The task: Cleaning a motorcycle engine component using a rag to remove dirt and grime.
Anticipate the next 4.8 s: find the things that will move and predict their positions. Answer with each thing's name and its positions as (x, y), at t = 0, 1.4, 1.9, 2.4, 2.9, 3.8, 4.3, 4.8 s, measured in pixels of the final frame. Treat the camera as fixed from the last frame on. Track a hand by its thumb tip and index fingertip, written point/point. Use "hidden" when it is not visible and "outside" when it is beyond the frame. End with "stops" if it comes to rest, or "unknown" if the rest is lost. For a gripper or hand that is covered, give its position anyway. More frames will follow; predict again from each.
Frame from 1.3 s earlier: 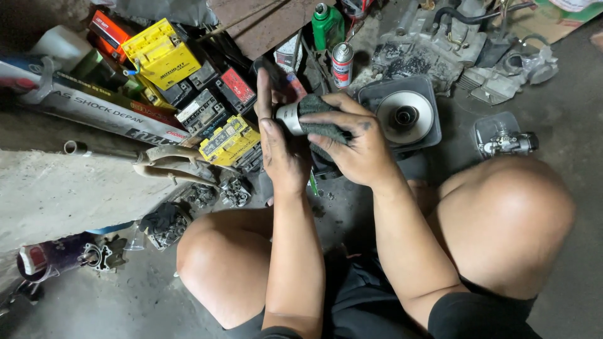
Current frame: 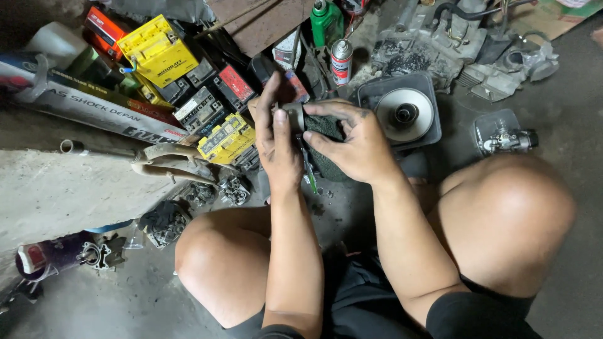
flanged metal sleeve: (293, 118) (309, 113) (291, 126) (270, 110) (302, 119) (279, 109) (307, 110) (325, 115)
dark green rag: (325, 141) (330, 139) (313, 132) (342, 92) (347, 104) (339, 132) (341, 139) (342, 147)
left hand: (282, 111)/(275, 75) (307, 130)/(295, 84) (283, 107)/(279, 100) (237, 111)/(260, 84) (331, 140)/(248, 93) (301, 123)/(233, 89) (333, 132)/(268, 85) (331, 100)/(307, 71)
right hand: (310, 138)/(308, 111) (314, 138)/(324, 81) (302, 144)/(281, 102) (335, 107)/(354, 58) (332, 116)/(352, 87) (341, 129)/(348, 107) (351, 92)/(312, 89) (313, 111)/(313, 101)

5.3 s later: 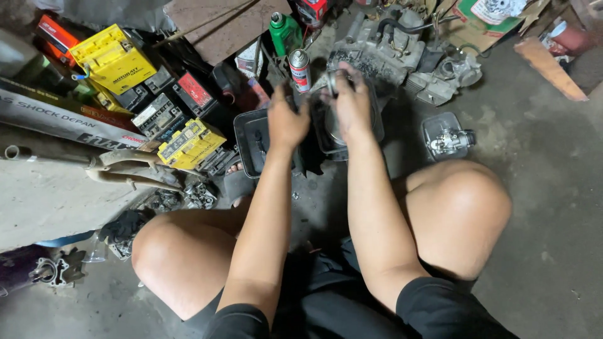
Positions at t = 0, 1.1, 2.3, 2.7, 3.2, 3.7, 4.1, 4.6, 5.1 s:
flanged metal sleeve: (336, 83) (383, 87) hidden hidden (303, 114) (295, 121) (296, 132) (288, 132) (280, 125)
metal pulley half with short wide hub: (334, 122) (340, 128) (239, 104) (214, 107) (204, 83) (208, 82) hidden hidden hidden
metal pulley half with long shaft: hidden hidden (309, 143) (309, 143) (293, 74) (290, 75) (272, 92) (274, 107) (248, 94)
left hand: (310, 97)/(290, 80) (361, 129)/(332, 100) (269, 107)/(228, 65) (261, 109)/(204, 57) (203, 91)/(212, 86) (208, 89)/(223, 89) (272, 146)/(190, 64) (261, 114)/(237, 74) (215, 101)/(237, 69)
right hand: (339, 72)/(342, 64) (397, 63)/(391, 65) (293, 86)/(298, 76) (274, 85)/(276, 100) (300, 79)/(292, 76) (301, 80)/(290, 93) (296, 97)/(287, 104) (296, 102)/(287, 108) (272, 92)/(263, 92)

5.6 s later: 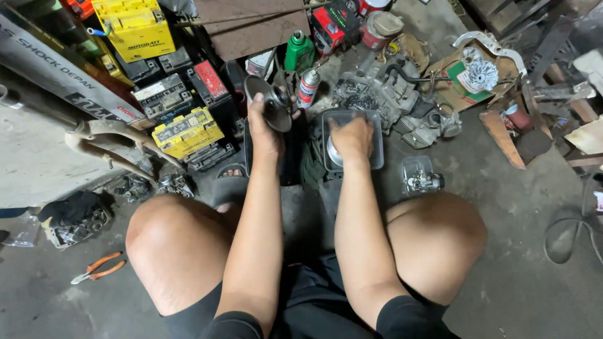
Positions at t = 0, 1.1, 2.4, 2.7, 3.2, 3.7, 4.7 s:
flanged metal sleeve: hidden (401, 134) (407, 134) (394, 134) (344, 125) (316, 121) (363, 142)
metal pulley half with short wide hub: (269, 104) (336, 110) hidden (350, 154) stops
metal pulley half with long shaft: (336, 149) (386, 97) (413, 93) (402, 90) (308, 97) (273, 121) (296, 120)
left hand: (257, 94)/(259, 83) (360, 114)/(321, 94) (378, 167)/(368, 138) (338, 121)/(327, 112) (296, 117)/(271, 75) (235, 105)/(267, 95) (259, 110)/(299, 95)
right hand: (330, 121)/(352, 117) (409, 107)/(407, 106) (428, 111)/(421, 108) (414, 110)/(407, 107) (335, 113)/(334, 99) (302, 108)/(303, 99) (350, 149)/(358, 136)

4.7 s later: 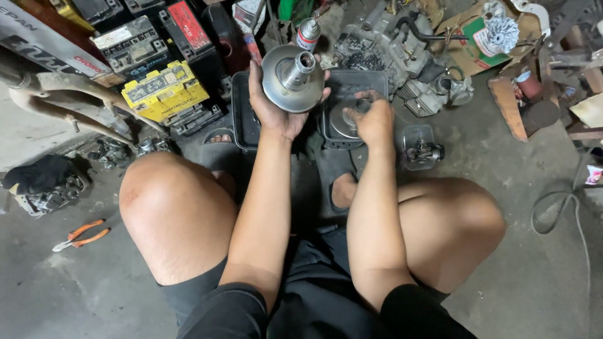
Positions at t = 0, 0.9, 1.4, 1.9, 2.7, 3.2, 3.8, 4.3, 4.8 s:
flanged metal sleeve: (363, 106) (348, 97) hidden hidden hidden hidden hidden hidden hidden
dark green rag: (310, 135) (312, 138) (329, 78) (307, 106) (302, 116) (308, 77) (310, 89) (310, 46) (282, 100)
metal pulley half with long shaft: (293, 78) (258, 76) (242, 71) (264, 70) (267, 54) (280, 70) (267, 72) (264, 80) (233, 65)
left hand: (251, 64)/(298, 48) (213, 67)/(254, 42) (196, 65)/(239, 38) (222, 57)/(245, 35) (267, 77)/(266, 33) (290, 93)/(286, 42) (260, 92)/(271, 41) (216, 63)/(254, 52) (181, 54)/(209, 30)
right hand: (349, 114)/(358, 100) (305, 119)/(312, 117) (346, 67)/(353, 66) (287, 79)/(289, 56) (277, 88)/(275, 70) (288, 50)/(294, 27) (301, 64)/(308, 36) (295, 45)/(307, 20) (261, 94)/(263, 74)

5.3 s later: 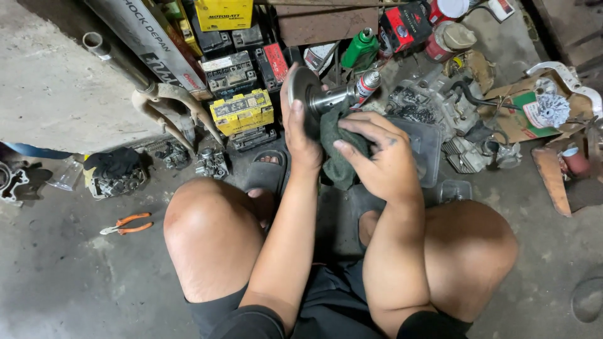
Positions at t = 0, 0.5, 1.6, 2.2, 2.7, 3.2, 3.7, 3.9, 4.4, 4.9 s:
dark green rag: (341, 146) (362, 117) (389, 129) (390, 131) (394, 134) (425, 109) (419, 122) (389, 115) (365, 153) (422, 139)
metal pulley half with long shaft: (309, 104) (332, 95) (354, 103) (341, 113) (342, 110) (333, 111) (330, 107) (326, 107) (334, 106) (379, 116)
left hand: (293, 98)/(290, 63) (339, 114)/(314, 70) (359, 126)/(338, 69) (325, 112)/(322, 69) (316, 108)/(329, 63) (295, 97)/(333, 70) (290, 92)/(342, 67) (281, 91)/(320, 72) (302, 100)/(333, 74) (349, 113)/(353, 58)
right hand: (337, 143)/(336, 126) (349, 139)/(348, 107) (398, 117)/(424, 100) (370, 142)/(400, 107) (384, 127)/(413, 108) (411, 109)/(444, 96) (408, 119)/(461, 85) (372, 126)/(390, 97) (353, 167)/(355, 138) (391, 126)/(413, 95)

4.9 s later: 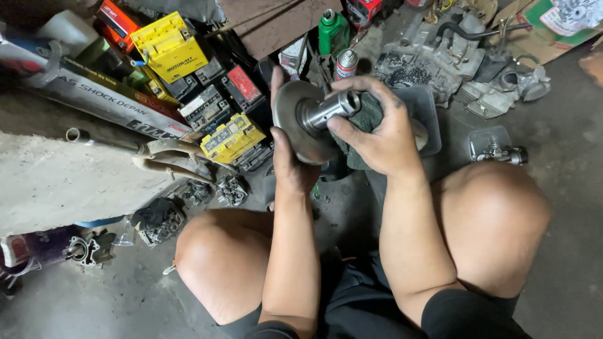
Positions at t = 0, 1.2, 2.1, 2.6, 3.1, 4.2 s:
dark green rag: (360, 127) (338, 181) (365, 122) (331, 178) (338, 143) (329, 171)
metal pulley half with long shaft: (306, 121) (327, 102) (281, 133) (312, 148) (323, 170) (320, 147)
left hand: (264, 133)/(267, 73) (322, 166)/(299, 108) (299, 188)/(241, 83) (307, 198)/(301, 93) (317, 213)/(333, 116) (317, 205)/(329, 115)
right hand: (323, 125)/(336, 86) (307, 121)/(317, 105) (355, 112)/(379, 86) (348, 199)/(318, 163) (328, 148)/(333, 118) (320, 185)/(315, 151)

